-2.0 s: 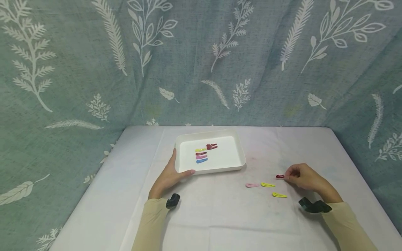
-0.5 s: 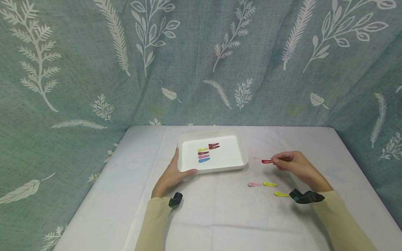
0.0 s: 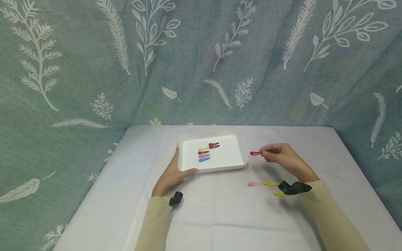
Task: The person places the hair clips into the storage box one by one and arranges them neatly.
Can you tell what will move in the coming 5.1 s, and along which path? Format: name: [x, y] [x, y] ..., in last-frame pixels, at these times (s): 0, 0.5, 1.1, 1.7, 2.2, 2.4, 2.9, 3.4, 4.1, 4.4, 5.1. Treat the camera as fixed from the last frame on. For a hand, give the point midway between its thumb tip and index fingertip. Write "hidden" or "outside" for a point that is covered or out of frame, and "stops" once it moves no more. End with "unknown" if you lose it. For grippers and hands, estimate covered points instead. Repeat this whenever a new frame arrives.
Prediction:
dark red snap hair clip: [256, 153] [244, 148] [234, 143] [224, 141] [219, 142] [218, 143] [216, 145] [215, 146] [214, 149] stops
right hand: [252, 153] [241, 148] [231, 141] [222, 140] [216, 141] [216, 142] [213, 144] [212, 145] stops

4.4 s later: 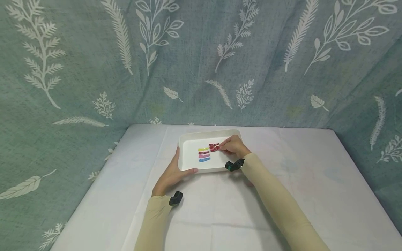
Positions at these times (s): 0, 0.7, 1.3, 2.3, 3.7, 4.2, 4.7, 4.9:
right hand: [212, 148] [212, 148] [212, 149] [212, 148] [236, 139] [250, 145] [261, 154] [265, 158]

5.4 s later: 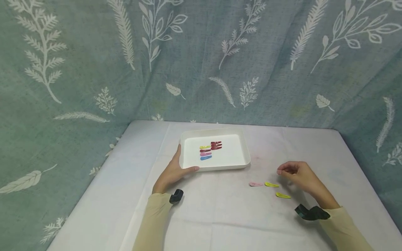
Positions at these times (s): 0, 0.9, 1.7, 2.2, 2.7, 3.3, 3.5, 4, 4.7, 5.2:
yellow snap hair clip: [271, 185] [271, 185] [271, 185] [272, 185] [272, 183] [268, 174] [265, 170] [254, 161] [238, 151] [231, 147]
right hand: [269, 172] [270, 187] [270, 185] [270, 187] [270, 180] [264, 171] [262, 167] [252, 159] [236, 149] [230, 145]

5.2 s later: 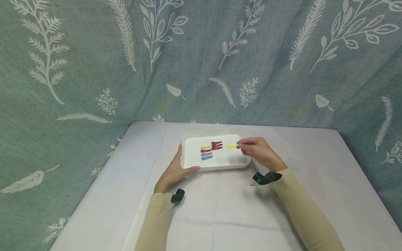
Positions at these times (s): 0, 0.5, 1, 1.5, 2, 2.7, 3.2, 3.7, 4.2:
yellow snap hair clip: [232, 146] [227, 145] [223, 146] [221, 147] [219, 148] [219, 151] stops
right hand: [230, 145] [225, 144] [220, 144] [218, 145] [216, 147] stops

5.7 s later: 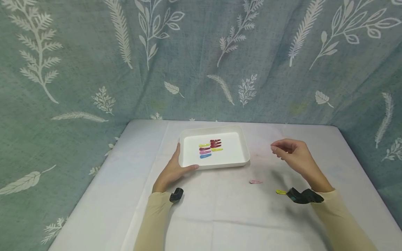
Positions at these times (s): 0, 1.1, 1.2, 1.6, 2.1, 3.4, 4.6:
yellow snap hair clip: [282, 192] [282, 192] [282, 192] [282, 192] [282, 192] [281, 189] [268, 169]
right hand: [263, 147] [282, 174] [281, 177] [278, 185] [276, 192] [277, 190] [265, 167]

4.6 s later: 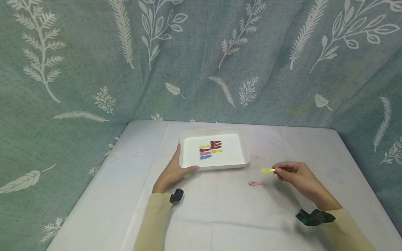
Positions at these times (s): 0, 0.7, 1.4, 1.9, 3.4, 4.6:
yellow snap hair clip: [268, 170] [260, 159] [240, 147] [228, 145] [218, 154] [217, 154]
right hand: [266, 168] [257, 158] [238, 147] [225, 145] [215, 152] [215, 152]

